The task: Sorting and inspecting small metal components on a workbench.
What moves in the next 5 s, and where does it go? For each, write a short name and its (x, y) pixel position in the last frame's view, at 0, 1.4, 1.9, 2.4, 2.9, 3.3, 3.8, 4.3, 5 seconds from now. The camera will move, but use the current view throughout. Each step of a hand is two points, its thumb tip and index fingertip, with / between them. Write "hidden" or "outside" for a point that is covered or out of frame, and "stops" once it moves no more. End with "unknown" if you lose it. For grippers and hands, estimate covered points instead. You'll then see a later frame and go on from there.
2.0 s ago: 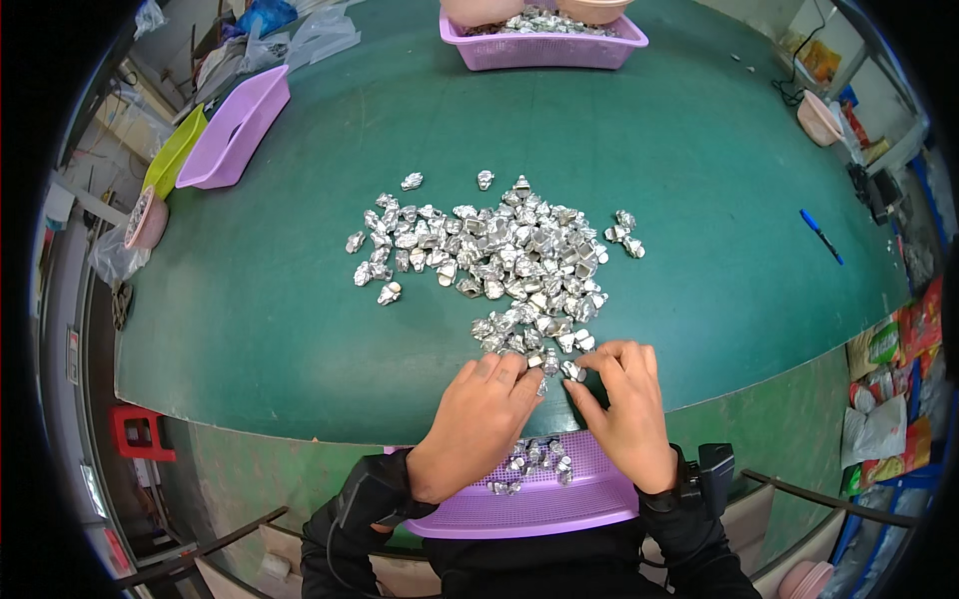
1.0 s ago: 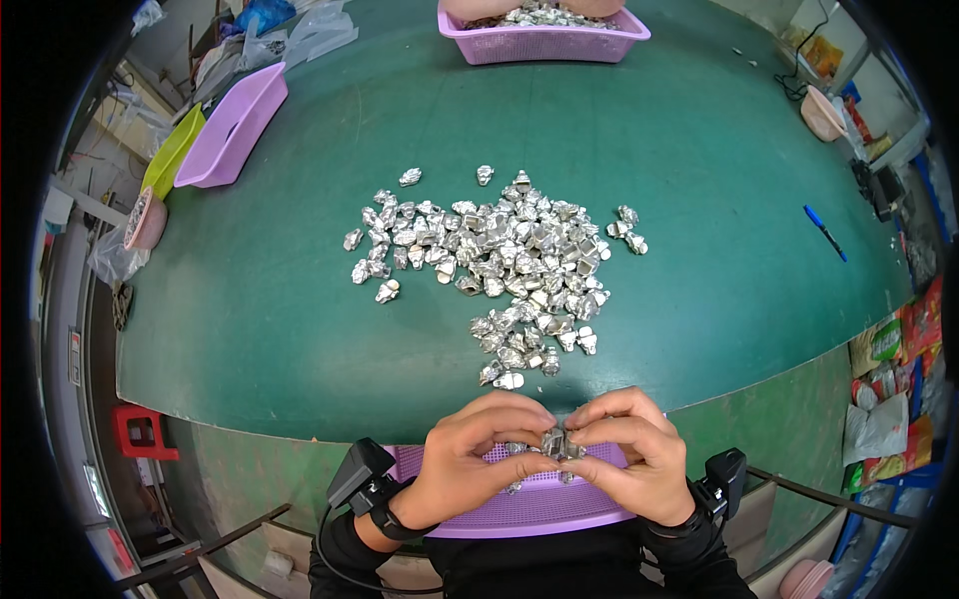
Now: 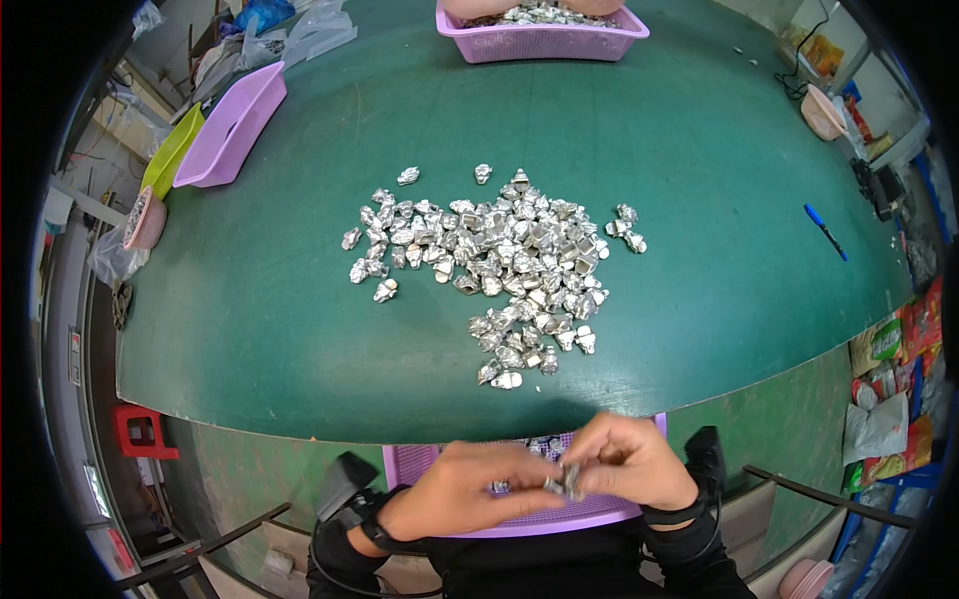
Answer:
small silver metal part: (489, 371) (482, 412) (527, 451) (532, 457) (536, 463) hidden hidden hidden hidden
small silver metal part: hidden (563, 411) (551, 449) (555, 453) (555, 453) hidden hidden hidden hidden
small silver metal part: hidden (509, 382) (509, 382) (509, 382) (509, 382) (509, 382) (511, 385) (526, 432) (531, 429)
small silver metal part: hidden (548, 363) (548, 363) (548, 363) (548, 363) (548, 363) (557, 381) (562, 434) (567, 431)
left hand: (545, 482)/(545, 457) (489, 427)/(480, 396) (537, 473)/(536, 422) (537, 480)/(545, 430) (534, 453)/(539, 429) (522, 477)/(520, 446) (510, 400)/(502, 377) (530, 453)/(528, 410) (526, 451)/(535, 409)
right hand: (581, 468)/(567, 448) (563, 433)/(557, 386) (548, 465)/(554, 433) (558, 464)/(562, 438) (563, 468)/(553, 430) (572, 457)/(572, 435) (555, 399)/(564, 372) (566, 452)/(564, 417) (583, 450)/(582, 423)

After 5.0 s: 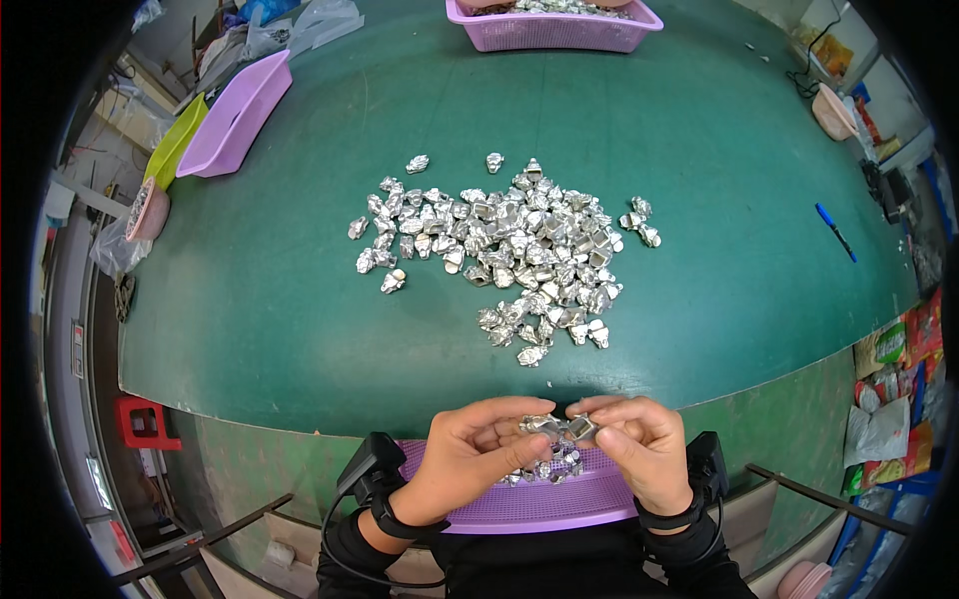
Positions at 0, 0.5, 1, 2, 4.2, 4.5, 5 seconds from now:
small silver metal part: (542, 425) (554, 439) (558, 448) (563, 442) hidden hidden hidden
small silver metal part: (580, 428) (583, 439) (589, 448) (586, 437) hidden hidden hidden
small silver metal part: (532, 355) (532, 355) (532, 355) (532, 355) (566, 436) stops
small silver metal part: (598, 334) (598, 334) (598, 334) (598, 334) (590, 434) stops
left hand: (536, 447)/(546, 405) (542, 455)/(543, 401) (538, 459)/(543, 427) (550, 462)/(554, 418) (561, 453)/(563, 411) (555, 453)/(555, 428) (558, 457)/(567, 413)
right hand: (594, 448)/(594, 420) (573, 461)/(592, 424) (581, 470)/(601, 438) (594, 442)/(577, 415) (590, 455)/(600, 425) (585, 460)/(598, 431) (598, 449)/(593, 412)

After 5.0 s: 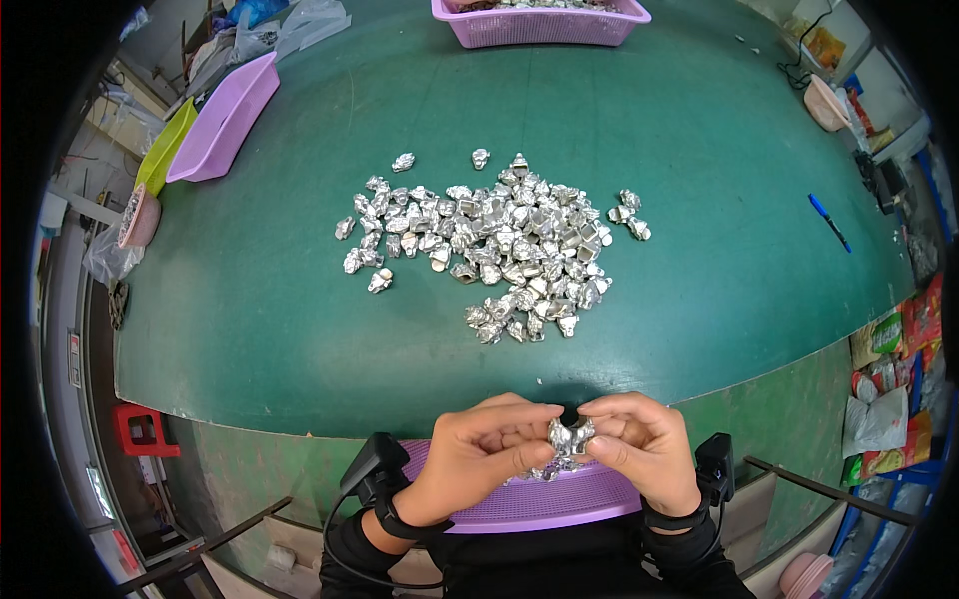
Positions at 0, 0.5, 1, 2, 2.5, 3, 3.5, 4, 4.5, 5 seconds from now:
small silver metal part: (489, 332) (489, 332) (496, 338) (492, 358) (546, 424) (548, 438) (557, 443) hidden hidden hidden
small silver metal part: (566, 325) (566, 325) (566, 339) (596, 391) (572, 428) (569, 433) (576, 438) hidden hidden hidden
small silver metal part: hidden hidden hidden (524, 340) (524, 340) (524, 340) (524, 340) (529, 342) (517, 382) (521, 387)
small silver metal part: hidden hidden hidden (566, 323) (566, 323) (566, 323) (566, 323) (566, 323) (579, 364) (594, 382)
left hand: (549, 454)/(557, 410) (522, 453)/(525, 410) (495, 356)/(491, 323) (499, 378)/(490, 345) (532, 440)/(537, 408) (536, 457)/(547, 418) (542, 460)/(556, 416) (524, 374)/(528, 342) (509, 389)/(512, 366) (514, 405)/(520, 378)
right hand: (590, 446)/(584, 409) (592, 439)/(586, 412) (577, 352)/(584, 329) (585, 409)/(594, 377) (577, 441)/(577, 409) (575, 451)/(572, 415) (587, 439)/(572, 415) (579, 353)/(593, 342) (583, 382)/(591, 358) (597, 401)/(599, 375)

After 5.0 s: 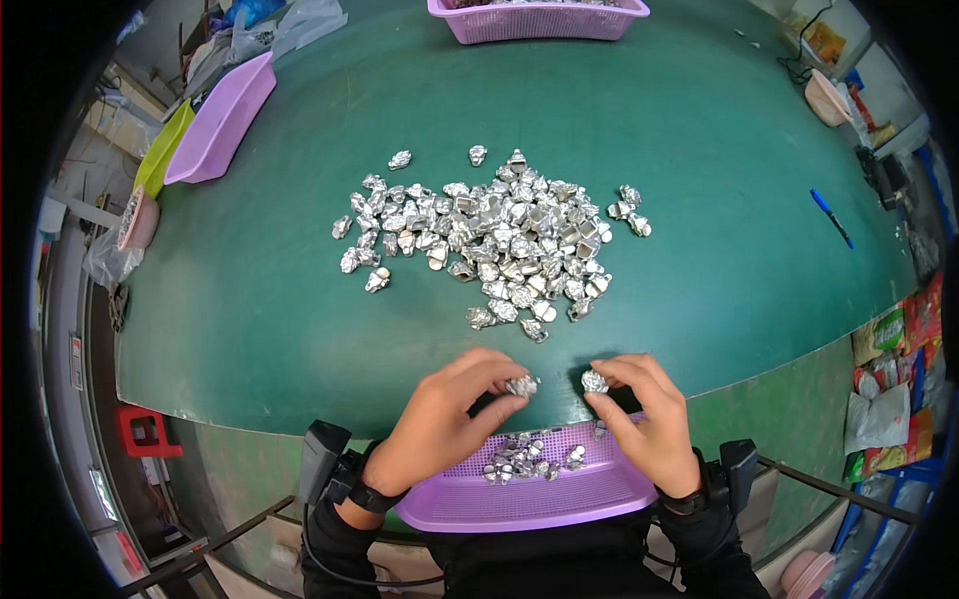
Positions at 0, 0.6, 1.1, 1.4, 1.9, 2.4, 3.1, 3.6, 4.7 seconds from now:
small silver metal part: (521, 386) (550, 433) (552, 430) hidden hidden hidden hidden hidden hidden
small silver metal part: (595, 382) (574, 435) (575, 432) hidden hidden hidden hidden hidden hidden
small silver metal part: (479, 317) (479, 317) (479, 317) (479, 317) (501, 372) (508, 368) (545, 437) (547, 439) hidden
small silver metal part: (533, 329) (533, 329) (533, 329) (533, 329) (567, 373) (580, 370) (568, 436) (571, 437) hidden
small silver metal part: (578, 308) (578, 308) (578, 308) (578, 308) (578, 308) (578, 308) (578, 308) (578, 308) (578, 348)
left hand: (514, 404)/(521, 377) (540, 449)/(546, 410) (542, 451)/(555, 416) (496, 386)/(489, 353) (503, 381)/(495, 359) (510, 384)/(502, 355) (531, 446)/(530, 414) (536, 454)/(544, 418) (505, 338)/(502, 314)
right hand: (598, 400)/(601, 375) (574, 451)/(584, 417) (584, 439)/(575, 405) (569, 376)/(582, 359) (577, 382)/(579, 362) (581, 387)/(582, 358) (571, 452)/(574, 420) (573, 456)/(573, 417) (582, 364)/(590, 333)

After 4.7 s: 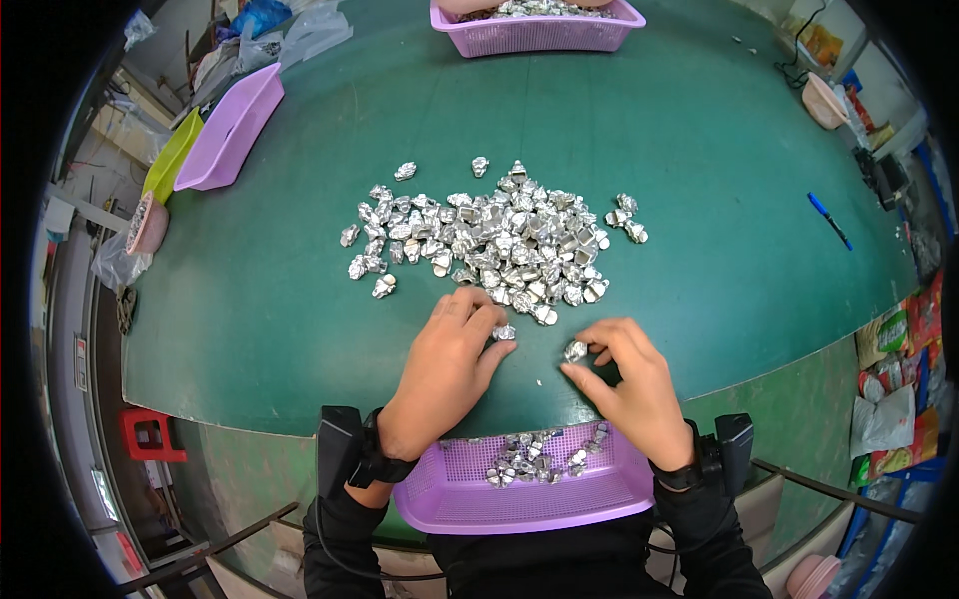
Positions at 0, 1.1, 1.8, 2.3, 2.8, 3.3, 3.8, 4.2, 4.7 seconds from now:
small silver metal part: (503, 332) (538, 424) hidden hidden hidden hidden hidden hidden hidden
small silver metal part: (575, 350) (559, 425) hidden hidden hidden hidden hidden hidden hidden
bunch of silver metal parts: hidden hidden (552, 295) (534, 350) stops
left hand: (506, 342)/(502, 319) (537, 446)/(538, 406) (492, 374)/(481, 318) (503, 387)/(515, 344) (328, 469)/(332, 464) (440, 394)/(440, 394) (457, 383)/(457, 385) (425, 381)/(432, 381) (228, 456)/(230, 448)
right hand: (580, 367)/(587, 336) (567, 445)/(561, 403) (609, 353)/(615, 326) (570, 376)/(568, 341) (624, 365)/(626, 353) (637, 371)/(639, 363) (652, 366)/(653, 359) (603, 359)/(606, 333) (569, 346)/(567, 325)

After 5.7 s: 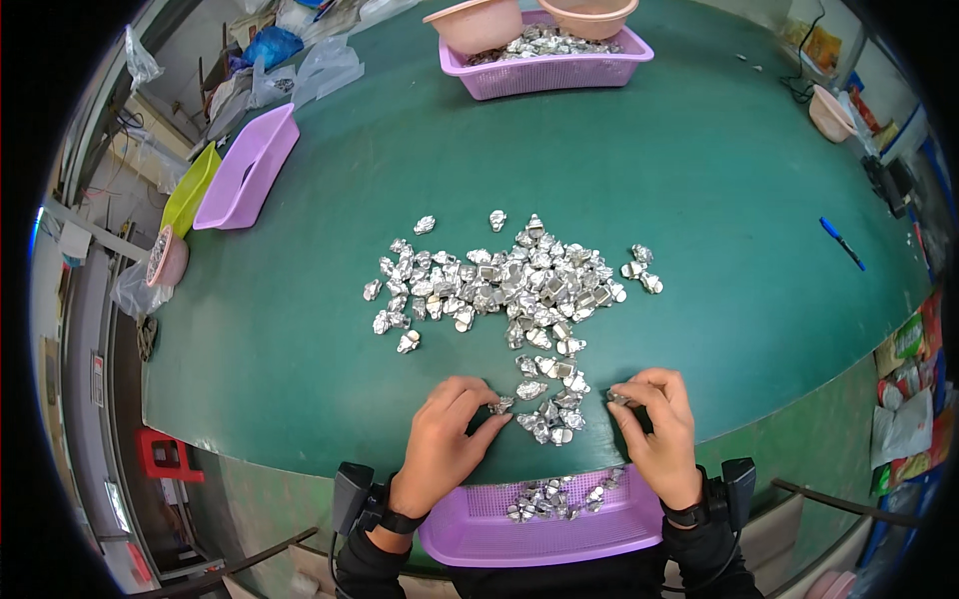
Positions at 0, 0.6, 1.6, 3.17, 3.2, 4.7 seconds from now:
small silver metal part: (501, 404) (496, 429) (549, 483) hidden hidden hidden
small silver metal part: (617, 397) (617, 413) (568, 483) hidden hidden hidden
small silver metal part: hidden hidden hidden (519, 438) (519, 440) (555, 487)
small silver metal part: hidden hidden hidden (598, 421) (600, 421) (573, 487)
left hand: (498, 414)/(493, 397) (500, 444)/(497, 426) (542, 502)/(544, 457) (511, 455)/(507, 437) (513, 457)/(509, 440) (553, 502)/(554, 463)
right hand: (611, 412)/(615, 393) (620, 424)/(628, 399) (576, 489)/(563, 461) (599, 437)/(606, 408) (600, 439)/(605, 409) (583, 492)/(574, 467)

